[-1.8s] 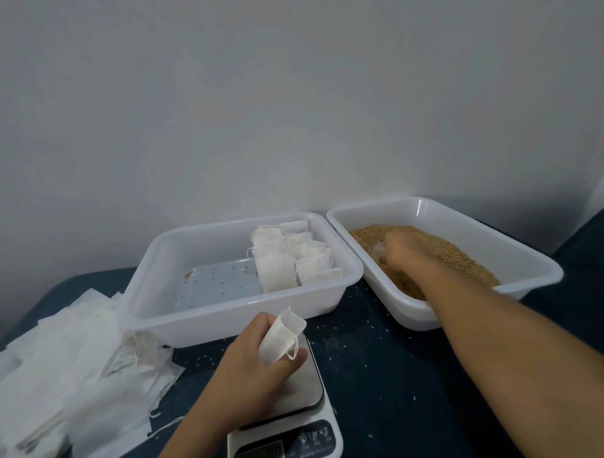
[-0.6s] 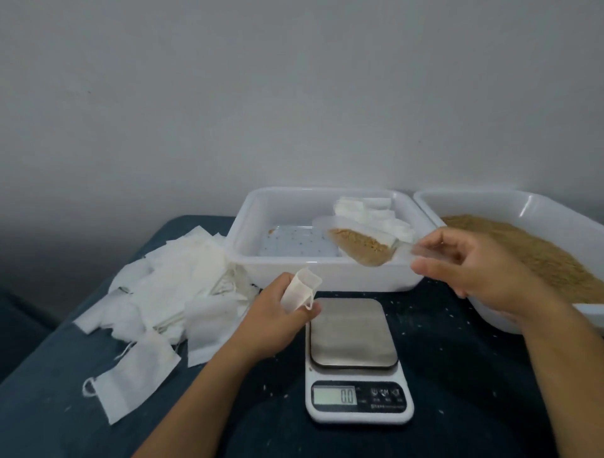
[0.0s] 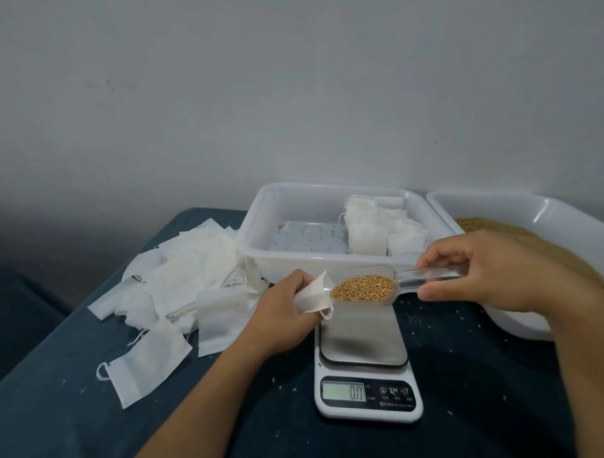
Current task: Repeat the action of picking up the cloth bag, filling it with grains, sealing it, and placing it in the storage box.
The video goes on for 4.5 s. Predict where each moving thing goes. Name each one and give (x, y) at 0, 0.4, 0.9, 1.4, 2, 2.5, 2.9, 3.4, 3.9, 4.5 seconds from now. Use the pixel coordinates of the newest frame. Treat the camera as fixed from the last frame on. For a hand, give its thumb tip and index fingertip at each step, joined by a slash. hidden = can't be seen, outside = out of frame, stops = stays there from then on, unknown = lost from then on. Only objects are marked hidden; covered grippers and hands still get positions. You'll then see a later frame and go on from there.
clear plastic scoop: (377, 285) (375, 279) (366, 272) (365, 264) (368, 258) (342, 203) (295, 193) (395, 179) (495, 260) (503, 265)
white drawstring cloth bag: (312, 297) (317, 299) (315, 297) (313, 294) (309, 287) (307, 294) (310, 303) (328, 274) (337, 273) (420, 232)
left hand: (328, 309)/(315, 295) (333, 311)/(321, 297) (332, 305)/(319, 295) (329, 300)/(316, 296) (325, 293)/(311, 290) (333, 297)/(336, 283) (332, 293)/(356, 284) (338, 288)/(342, 281) (351, 297)/(345, 285) (410, 258)/(408, 260)
right hand: (421, 299)/(411, 270) (413, 285)/(411, 262) (406, 279)/(404, 259) (404, 268)/(401, 243) (422, 278)/(410, 246) (351, 278)/(366, 273) (323, 272)/(346, 268) (392, 217)/(399, 212) (513, 277)/(520, 287) (426, 211)/(411, 225)

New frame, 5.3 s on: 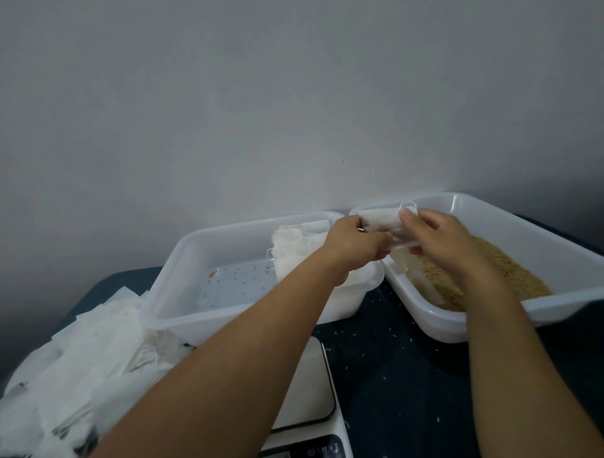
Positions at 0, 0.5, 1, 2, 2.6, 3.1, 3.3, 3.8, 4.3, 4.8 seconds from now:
white drawstring cloth bag: (389, 227) (392, 229) (388, 231) (382, 234) (342, 239) (329, 247) (310, 257) (289, 299) (281, 309) (281, 347)
left hand: (387, 240)/(379, 235) (389, 244)/(382, 235) (394, 247)/(384, 238) (389, 267)/(383, 252) (359, 274)/(349, 254) (317, 250)/(322, 257) (295, 258)/(300, 263) (294, 319)/(290, 298) (293, 330)/(286, 328) (263, 346)/(263, 339)
right hand: (401, 210)/(393, 225) (408, 210)/(408, 238) (403, 213)/(400, 240) (379, 211)/(380, 214) (346, 212)/(350, 229) (331, 220)/(333, 235) (317, 247)/(315, 247) (298, 285)/(296, 283) (286, 307)/(274, 278) (293, 331)/(279, 312)

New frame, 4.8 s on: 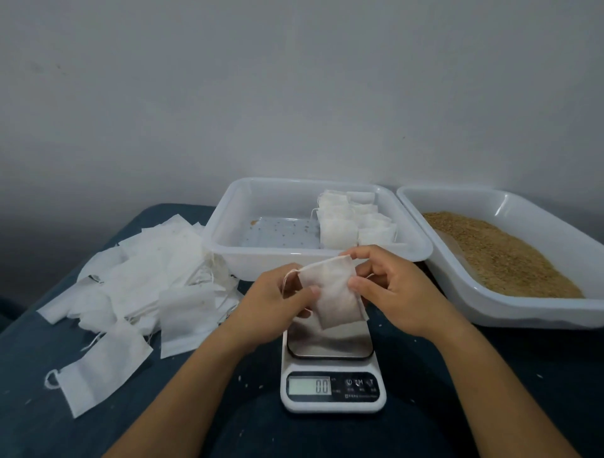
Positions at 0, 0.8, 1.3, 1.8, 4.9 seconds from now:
white drawstring cloth bag: (333, 292) (332, 313) (332, 313) (333, 314) hidden
white drawstring cloth bag: (188, 319) (188, 319) (188, 319) (188, 319) (177, 326)
left hand: (319, 286)/(322, 280) (282, 276)/(280, 274) (275, 285)/(276, 284) (276, 286)/(278, 286) unknown
right hand: (349, 280)/(343, 259) (363, 283)/(361, 287) (364, 285)/(363, 293) (343, 283)/(342, 290) (194, 341)/(196, 340)

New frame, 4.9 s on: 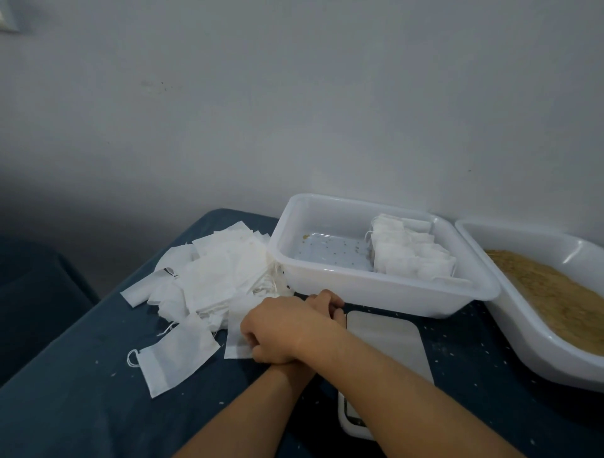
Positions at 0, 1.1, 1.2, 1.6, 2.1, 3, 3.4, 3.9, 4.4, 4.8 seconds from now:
white drawstring cloth bag: (242, 327) (323, 284) (351, 278) (374, 284) (372, 282) (373, 314) (370, 325) (367, 330) (376, 308) (403, 316)
right hand: (257, 344)/(258, 343) (348, 288)/(353, 293) (375, 283)/(381, 290) (392, 290)/(392, 301) (384, 294)/(382, 303) (380, 325)/(378, 318) (397, 309)/(393, 313) (387, 330)/(387, 337) (479, 246)/(466, 250) (531, 309)/(534, 318)

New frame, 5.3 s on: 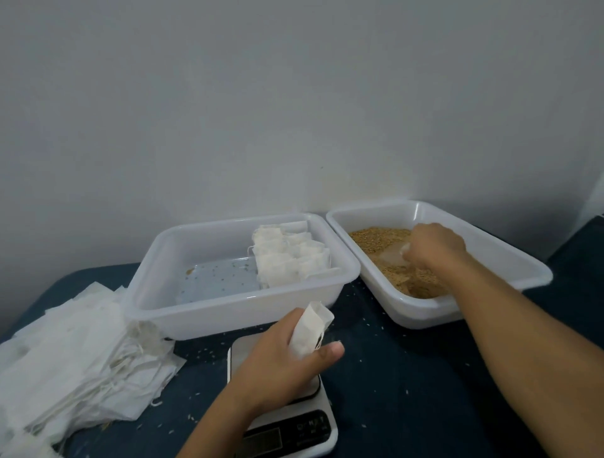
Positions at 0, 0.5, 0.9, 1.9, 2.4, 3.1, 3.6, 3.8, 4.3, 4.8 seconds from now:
clear plastic scoop: (396, 254) (374, 250) (375, 237) (283, 307) (272, 322) (250, 312) (363, 230) (387, 247) (378, 254) (353, 204)
white drawstring cloth bag: (309, 331) (297, 333) (292, 330) (228, 333) (236, 341) (236, 339) (228, 332) (232, 334) stops
left hand: (340, 345)/(319, 339) (326, 345)/(309, 327) (318, 340)/(303, 332) (251, 342)/(239, 334) (256, 350)/(241, 340) (254, 351)/(243, 342) (252, 341)/(240, 338) (255, 342)/(242, 340) (259, 345)/(246, 343) (257, 342)/(247, 336)
right hand: (414, 251)/(421, 252) (377, 254)/(383, 263) (383, 235)/(390, 250) (333, 301)/(323, 282) (320, 310)/(306, 286) (287, 300)/(274, 275) (379, 227)/(394, 220) (398, 244)/(410, 244) (377, 251)/(387, 263) (375, 216)/(382, 212)

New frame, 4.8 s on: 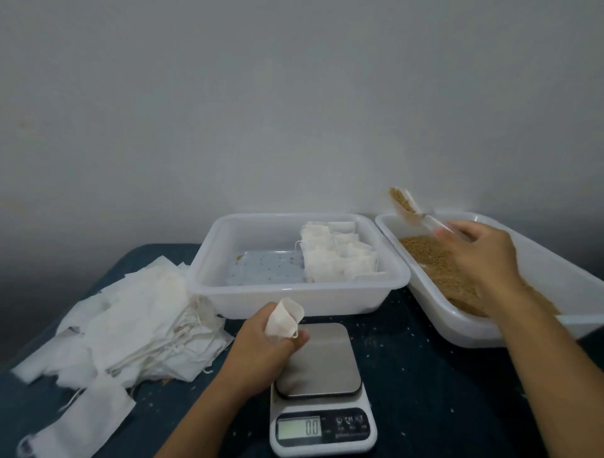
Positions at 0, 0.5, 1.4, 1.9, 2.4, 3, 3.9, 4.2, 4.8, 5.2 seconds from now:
clear plastic scoop: (413, 210) (335, 274) (325, 301) (326, 302) (329, 302) (435, 254) (433, 283) stops
white drawstring cloth bag: (283, 320) (272, 314) (282, 324) (281, 323) (275, 319) (252, 321) (267, 336) (295, 309) (307, 329) (313, 351)
left hand: (305, 332)/(295, 325) (293, 323)/(281, 318) (301, 331)/(287, 324) (301, 331)/(286, 324) (297, 325)/(281, 320) (269, 311)/(289, 294) (279, 316)/(305, 310) (294, 313)/(297, 295) (294, 322)/(298, 320) (297, 347)/(298, 322)
right hand: (434, 224)/(442, 220) (391, 282)/(379, 257) (375, 300)/(363, 273) (374, 298)/(367, 274) (384, 316)/(370, 287) (452, 256)/(466, 266) (288, 309)/(287, 310) (318, 295)/(318, 299) (317, 316)/(321, 316) (319, 339)/(318, 326)

